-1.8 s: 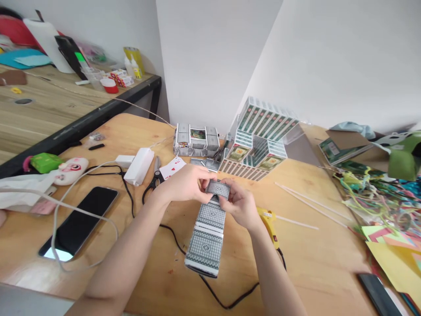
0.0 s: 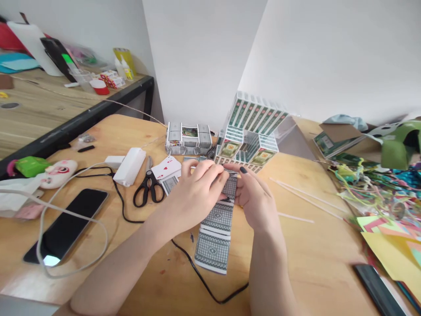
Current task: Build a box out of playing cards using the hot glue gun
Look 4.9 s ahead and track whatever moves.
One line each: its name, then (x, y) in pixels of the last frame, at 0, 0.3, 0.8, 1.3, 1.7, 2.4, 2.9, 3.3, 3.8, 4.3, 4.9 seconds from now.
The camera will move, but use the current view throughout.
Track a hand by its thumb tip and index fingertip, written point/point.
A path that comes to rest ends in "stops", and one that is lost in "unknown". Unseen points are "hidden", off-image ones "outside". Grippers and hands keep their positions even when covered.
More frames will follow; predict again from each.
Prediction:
long grey patterned playing-card box: (217, 218) (219, 217) (225, 204) (226, 204) (223, 194) (224, 189) (212, 198) (211, 220) (211, 215) (215, 213) (224, 218)
left hand: (225, 191)/(228, 179) (226, 190)/(229, 178) (216, 189)/(217, 184) (221, 187)/(220, 184) (213, 185)/(218, 188) (215, 186)/(218, 198) (213, 187)/(223, 174) (212, 193)/(220, 172) (213, 190)/(221, 173) (217, 187)/(224, 182) (226, 194)/(229, 189)
right hand: (243, 173)/(224, 163) (243, 172)/(225, 164) (240, 177)/(215, 165) (247, 171)/(225, 161) (249, 173)/(222, 162) (253, 176)/(221, 161) (236, 171)/(232, 160) (236, 170)/(227, 167) (235, 169)/(226, 167) (236, 170)/(227, 167) (238, 173)/(229, 168)

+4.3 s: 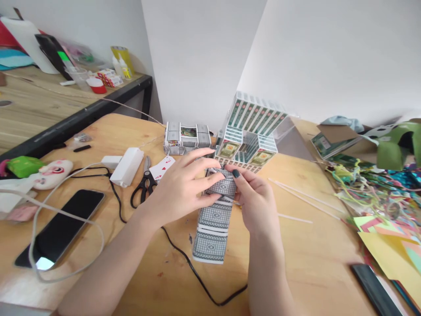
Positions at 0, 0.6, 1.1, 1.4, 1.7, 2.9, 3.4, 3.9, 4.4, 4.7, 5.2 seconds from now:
long grey patterned playing-card box: (214, 214) (223, 219) (219, 217) (220, 220) (216, 216) (218, 217) (217, 223) (220, 215) stops
left hand: (216, 188)/(223, 183) (225, 195)/(228, 190) (220, 193)/(225, 187) (226, 199)/(230, 193) (223, 196)/(230, 189) (212, 195)/(219, 181) (208, 195)/(218, 182) (209, 196)/(218, 178) (210, 198)/(212, 183) (212, 195)/(221, 175) (209, 198)/(213, 182)
right hand: (236, 171)/(226, 168) (237, 173)/(228, 168) (236, 175)/(225, 172) (236, 179)/(225, 174) (237, 178)/(226, 171) (223, 196)/(223, 173) (219, 200)/(217, 173) (226, 195)/(224, 173) (225, 197)/(223, 176) (229, 193)/(229, 169) (226, 196)/(224, 171)

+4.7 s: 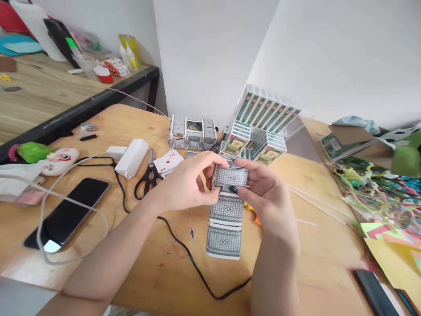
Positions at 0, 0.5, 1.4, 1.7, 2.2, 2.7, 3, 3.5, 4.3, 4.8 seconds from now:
long grey patterned playing-card box: (226, 209) (226, 210) (217, 210) (218, 211) (221, 207) (218, 209) (220, 204) (218, 206) (218, 205) (224, 207)
left hand: (218, 190)/(228, 170) (214, 193)/(220, 177) (214, 188)/(217, 182) (214, 185)/(218, 184) (217, 183)/(223, 173) (210, 181)/(217, 175) (212, 179)/(218, 172) (213, 183)/(222, 166) (211, 178)/(219, 170) (214, 181)/(221, 174)
right hand: (235, 189)/(237, 164) (233, 192)/(232, 166) (224, 209)/(217, 167) (226, 208)/(218, 164) (230, 193)/(226, 161) (225, 192)/(221, 168) (228, 188)/(224, 170) (231, 185)/(234, 169) (229, 184)/(225, 168) (238, 187)/(228, 173)

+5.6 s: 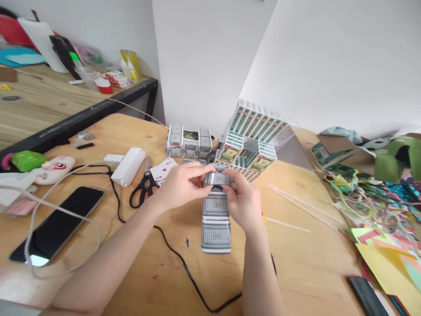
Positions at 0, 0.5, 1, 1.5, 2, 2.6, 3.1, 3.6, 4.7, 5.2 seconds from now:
long grey patterned playing-card box: (216, 209) (217, 209) (216, 201) (207, 186) (209, 180) (208, 191) (200, 207) (201, 207) (205, 218) (208, 218)
left hand: (210, 185)/(218, 172) (209, 187)/(216, 171) (211, 176)/(212, 153) (206, 169)/(212, 153) (201, 173)/(212, 157) (210, 181)/(212, 150) (195, 188)/(208, 172) (198, 186)/(207, 176) (202, 188)/(211, 183) (205, 189)/(213, 179)
right hand: (229, 187)/(222, 175) (228, 187)/(221, 175) (229, 186)/(227, 174) (215, 188)/(215, 184) (212, 188)/(212, 190) (217, 187)/(222, 174) (210, 190)/(215, 172) (215, 191)/(213, 180) (214, 194)/(215, 183) (220, 194)/(220, 183)

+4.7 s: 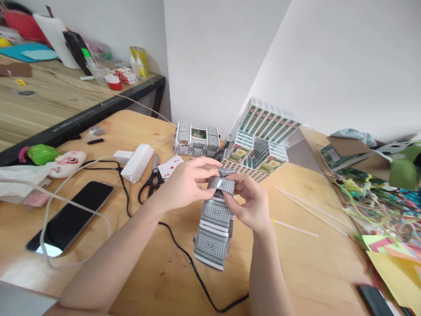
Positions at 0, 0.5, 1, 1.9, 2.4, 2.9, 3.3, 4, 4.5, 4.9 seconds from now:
long grey patterned playing-card box: (216, 218) (219, 218) (207, 218) (209, 220) (210, 220) (211, 217) (213, 218) (205, 185) (210, 177) (216, 173)
left hand: (213, 188)/(222, 183) (216, 188)/(225, 178) (206, 188)/(211, 177) (211, 184)/(214, 181) (203, 186)/(203, 184) (201, 184)/(201, 183) (203, 184)/(201, 184) (199, 174)/(199, 172) (198, 169)/(197, 168) (215, 193)/(222, 181)
right hand: (225, 194)/(226, 182) (230, 194)/(231, 183) (218, 189)/(223, 180) (219, 192)/(216, 176) (255, 183)/(253, 170) (272, 241)/(269, 239) (272, 236)/(271, 235) (200, 208)/(218, 183) (206, 194)/(219, 180) (219, 190)/(228, 178)

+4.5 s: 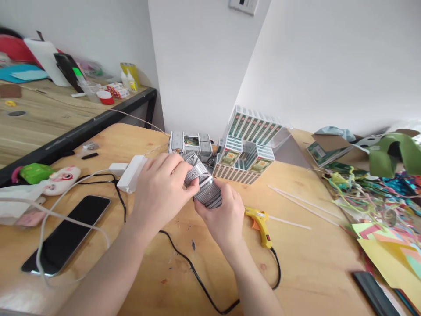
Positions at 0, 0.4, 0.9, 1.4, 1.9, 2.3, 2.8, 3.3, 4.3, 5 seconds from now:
long grey patterned playing-card box: (203, 181) (208, 177) (208, 176) (209, 175) (209, 176) (206, 176) (207, 176) (204, 189) (209, 202) (206, 193)
left hand: (190, 175)/(190, 174) (208, 196)/(213, 184) (209, 193)/(211, 183) (209, 192)/(209, 183) (210, 196)/(208, 181) (206, 198)/(205, 179) (202, 192)/(205, 176) (197, 197)/(200, 181) (199, 207)/(206, 190) (199, 199)/(210, 177)
right hand: (201, 198)/(212, 184) (212, 193)/(220, 180) (214, 191)/(222, 180) (214, 189)/(223, 181) (215, 190)/(222, 181) (219, 196)/(216, 179) (214, 196)/(215, 176) (207, 204)/(207, 179) (213, 195)/(209, 185) (215, 186)/(211, 191)

